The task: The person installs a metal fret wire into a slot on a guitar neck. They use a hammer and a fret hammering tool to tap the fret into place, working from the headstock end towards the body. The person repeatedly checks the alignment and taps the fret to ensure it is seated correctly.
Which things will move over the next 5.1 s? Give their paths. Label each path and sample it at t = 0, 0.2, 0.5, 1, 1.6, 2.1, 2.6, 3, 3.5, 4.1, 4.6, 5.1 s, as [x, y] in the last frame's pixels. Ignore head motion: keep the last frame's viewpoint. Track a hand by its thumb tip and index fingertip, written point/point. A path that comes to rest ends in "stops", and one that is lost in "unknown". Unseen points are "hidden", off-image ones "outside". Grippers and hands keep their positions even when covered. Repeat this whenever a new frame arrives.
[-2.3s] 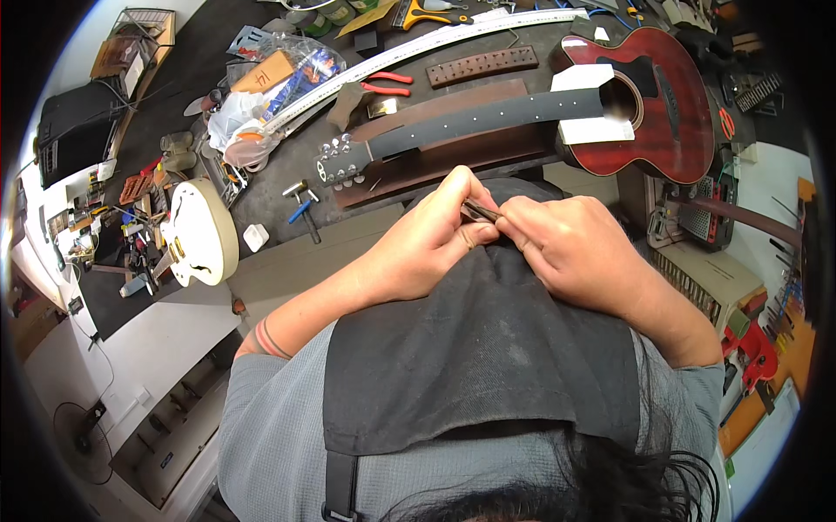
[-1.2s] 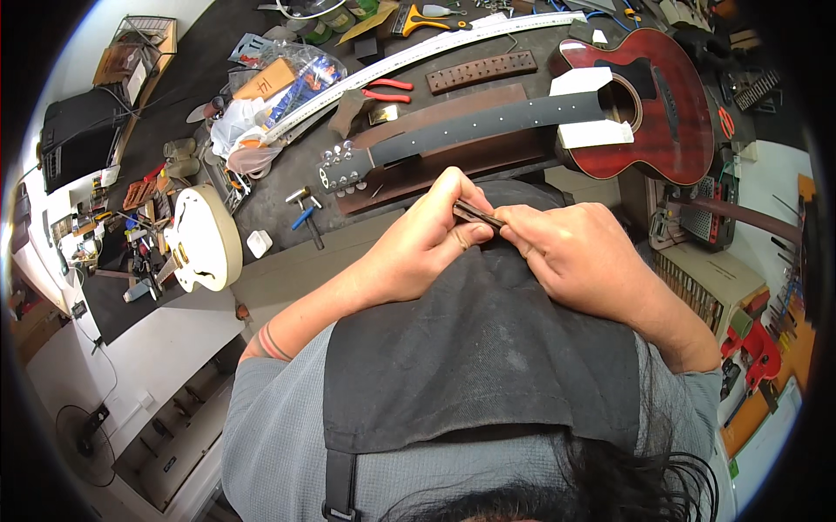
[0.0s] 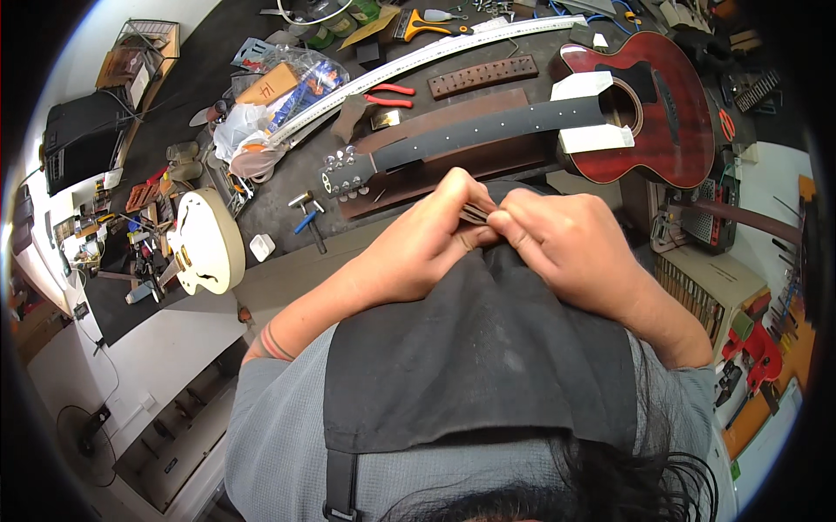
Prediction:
metal fret caul with brass edge: [474, 214] [461, 215] [467, 214] [465, 218] [453, 214] [457, 221] [459, 226] [460, 231] [463, 228] [453, 217] [450, 215] [468, 220]
thin needle file: hidden [520, 184] [538, 199] [514, 204] hidden hidden hidden hidden hidden [510, 214] [515, 211] hidden
left hand: [491, 233]/[483, 211] [476, 234]/[465, 208] [444, 215]/[477, 181] [475, 242]/[480, 185] [478, 248]/[468, 198] [477, 244]/[461, 211] [478, 249]/[462, 216] [480, 251]/[464, 221] [484, 245]/[466, 219] [481, 242]/[452, 199] [466, 239]/[451, 197] [475, 235]/[469, 204]
right hand: [504, 224]/[518, 223] [504, 217]/[497, 195] [507, 217]/[490, 194] [536, 218]/[506, 193] [525, 253]/[488, 207] [531, 259]/[489, 214] [534, 264]/[490, 221] [530, 264]/[487, 226] [534, 255]/[490, 218] [509, 232]/[495, 217] [520, 227]/[499, 216] [531, 240]/[499, 197]

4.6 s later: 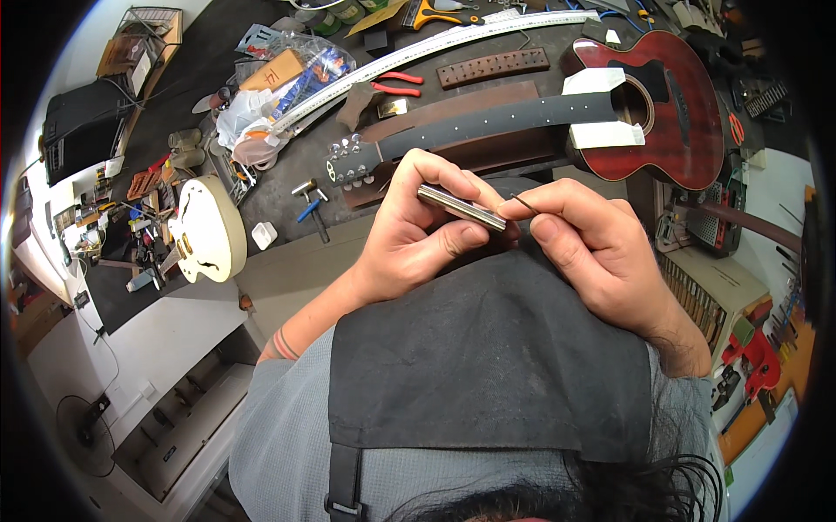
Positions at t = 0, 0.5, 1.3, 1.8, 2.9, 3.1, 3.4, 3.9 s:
metal fret caul with brass edge: [461, 207] [479, 213] [476, 214] [481, 216] [488, 216] [487, 219] [481, 216] [484, 222]
left hand: [477, 233]/[463, 189] [486, 229]/[481, 197] [489, 232]/[485, 206] [492, 234]/[488, 204] [502, 235]/[495, 209] [495, 235]/[490, 209] [489, 235]/[483, 205] [488, 237]/[486, 211]
right hand: [534, 223]/[512, 211] [543, 236]/[513, 191] [559, 248]/[510, 198] [535, 241]/[527, 218] [533, 236]/[540, 235] [542, 241]/[523, 212] [553, 247]/[508, 195] [548, 254]/[514, 204]

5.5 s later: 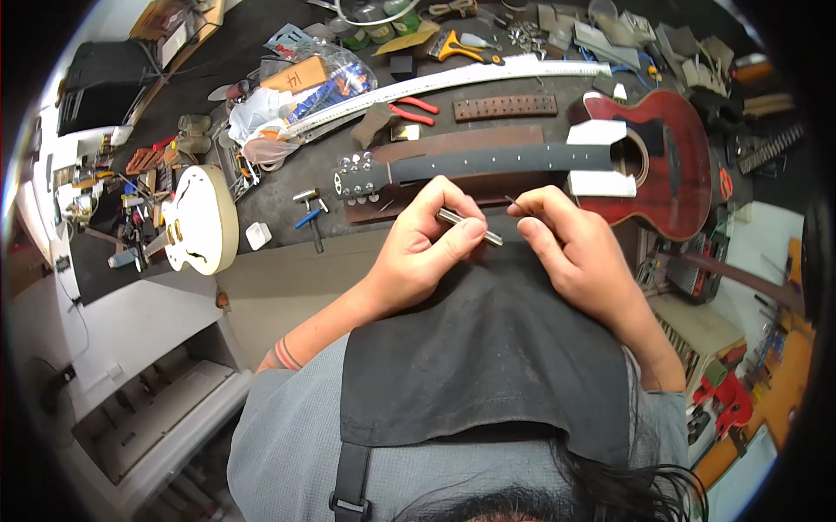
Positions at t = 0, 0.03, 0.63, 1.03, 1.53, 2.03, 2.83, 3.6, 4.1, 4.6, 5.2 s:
metal fret caul with brass edge: [470, 227] [467, 223] [373, 230] [386, 235] [384, 266] [291, 186] [333, 146] [337, 156] stops
thin needle file: [515, 202] [513, 196] [601, 59] hidden hidden hidden hidden hidden hidden hidden hidden
left hand: [475, 230]/[474, 216] [470, 222]/[470, 215] [379, 222]/[375, 222] [386, 228]/[384, 230] [388, 259]/[386, 262] [286, 185]/[284, 181] [334, 152]/[331, 142] [364, 326]/[362, 318] [373, 421]/[390, 413] [327, 425]/[345, 430] [420, 260]/[425, 247]
right hand: [526, 221]/[524, 206] [525, 216]/[523, 201] [597, 9]/[583, 6] outside outside [554, 223]/[541, 237] [445, 231]/[445, 222] [447, 211]/[445, 201] [431, 412]/[410, 400] [485, 480]/[469, 468] [483, 389]/[473, 372]

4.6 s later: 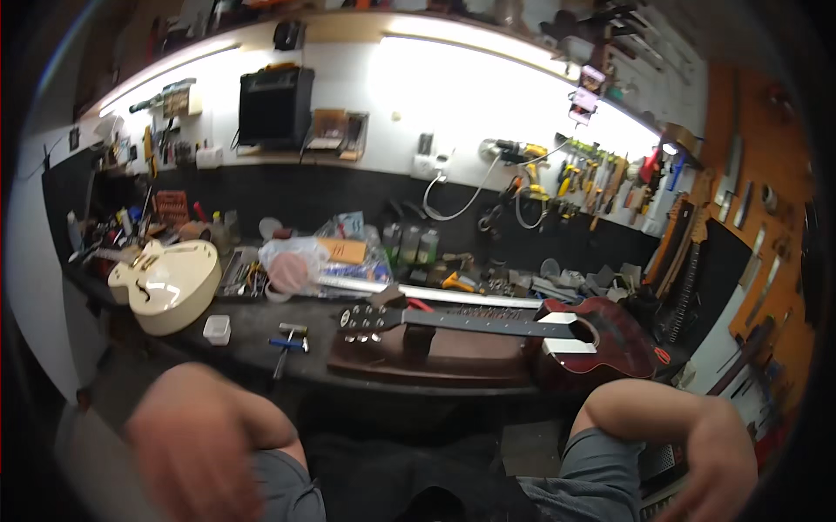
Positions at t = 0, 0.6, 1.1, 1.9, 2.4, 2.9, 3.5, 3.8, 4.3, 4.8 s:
short metal fret wire: [379, 358] [379, 358] [379, 358] [379, 358] [379, 358] [379, 358] [375, 366] [375, 363] [424, 368] [437, 376]
left hand: [178, 503]/outside [399, 416]/[406, 405] outside/[373, 511] outside/[335, 504] outside [138, 515]/outside [374, 392]/[373, 386] [374, 378]/[375, 374] [416, 364]/[420, 365] [430, 370]/[436, 374]
right hand: outside [541, 469]/[514, 461] [540, 465]/[511, 459] [534, 467]/[501, 461] [537, 486]/[501, 478] [650, 510]/outside [390, 368]/[391, 362] [389, 370]/[395, 365] [426, 374]/[430, 365] [440, 396]/[432, 354]

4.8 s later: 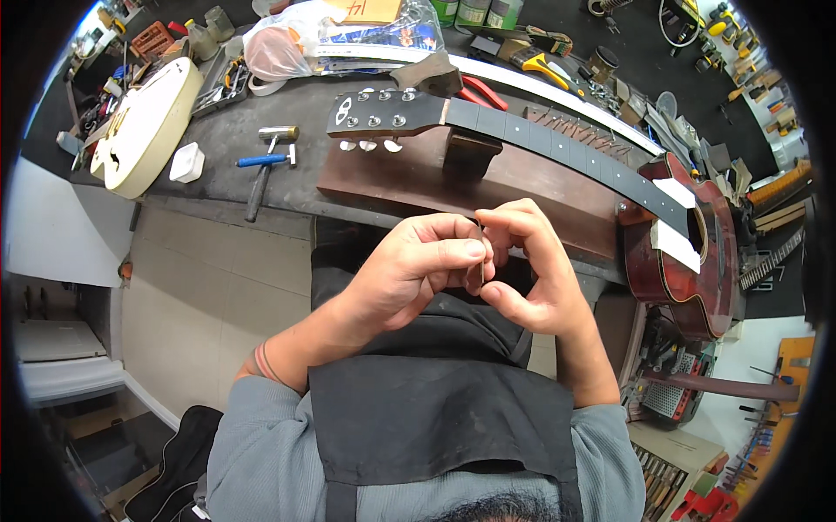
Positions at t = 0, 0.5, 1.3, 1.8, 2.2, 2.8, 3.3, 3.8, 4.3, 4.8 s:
short metal fret wire: [482, 257] [491, 113] [478, 111] [477, 115] [478, 115] [478, 115] [480, 117] [482, 116] [448, 149] [460, 221]
left hand: [473, 244]/[483, 251] [455, 203]/[451, 188] [437, 233]/[437, 216] [432, 241]/[433, 220] [431, 244]/[432, 224] [430, 244]/[433, 221] [428, 242]/[434, 217] [428, 237]/[433, 215] [437, 211]/[446, 169] [438, 249]/[454, 225]
right hand: [481, 288]/[483, 215] [508, 169]/[514, 109] [502, 172]/[506, 117] [502, 174]/[508, 119] [503, 173]/[508, 120] [506, 172]/[506, 117] [509, 174]/[508, 118] [510, 171]/[515, 114] [497, 181]/[451, 205] [482, 241]/[434, 246]

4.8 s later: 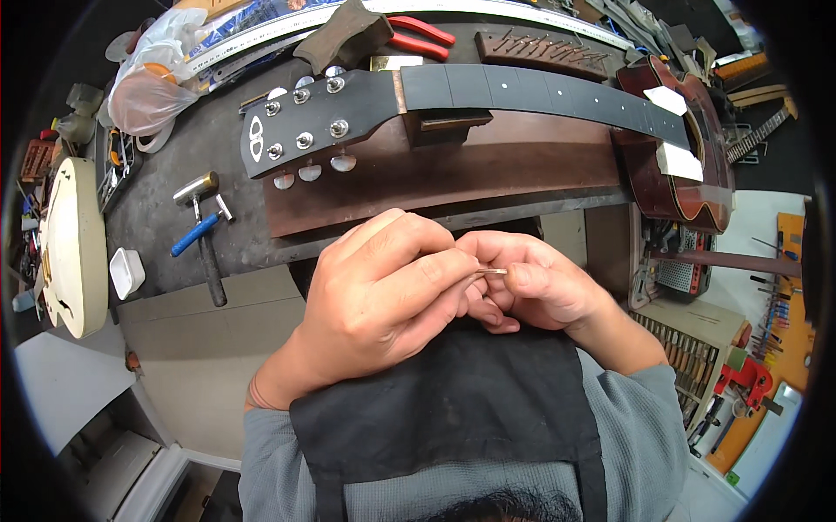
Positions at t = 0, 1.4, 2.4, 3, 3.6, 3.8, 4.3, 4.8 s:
short metal fret wire: [490, 271] [497, 277] [471, 279] [497, 248] [497, 265] [517, 180] [482, 96] [497, 99]
left hand: [454, 277]/[473, 258] [484, 282]/[493, 266] [474, 289]/[476, 274] [476, 252]/[488, 232] [455, 271]/[481, 231] [470, 246]/[452, 193] [438, 245]/[429, 229] [432, 252]/[432, 231]
right hand: [512, 268]/[445, 269] [534, 275]/[470, 282] [508, 278]/[487, 283] [504, 256]/[477, 232] [506, 288]/[464, 208] [514, 239]/[492, 132] [492, 134]/[476, 58] [491, 154]/[489, 67]

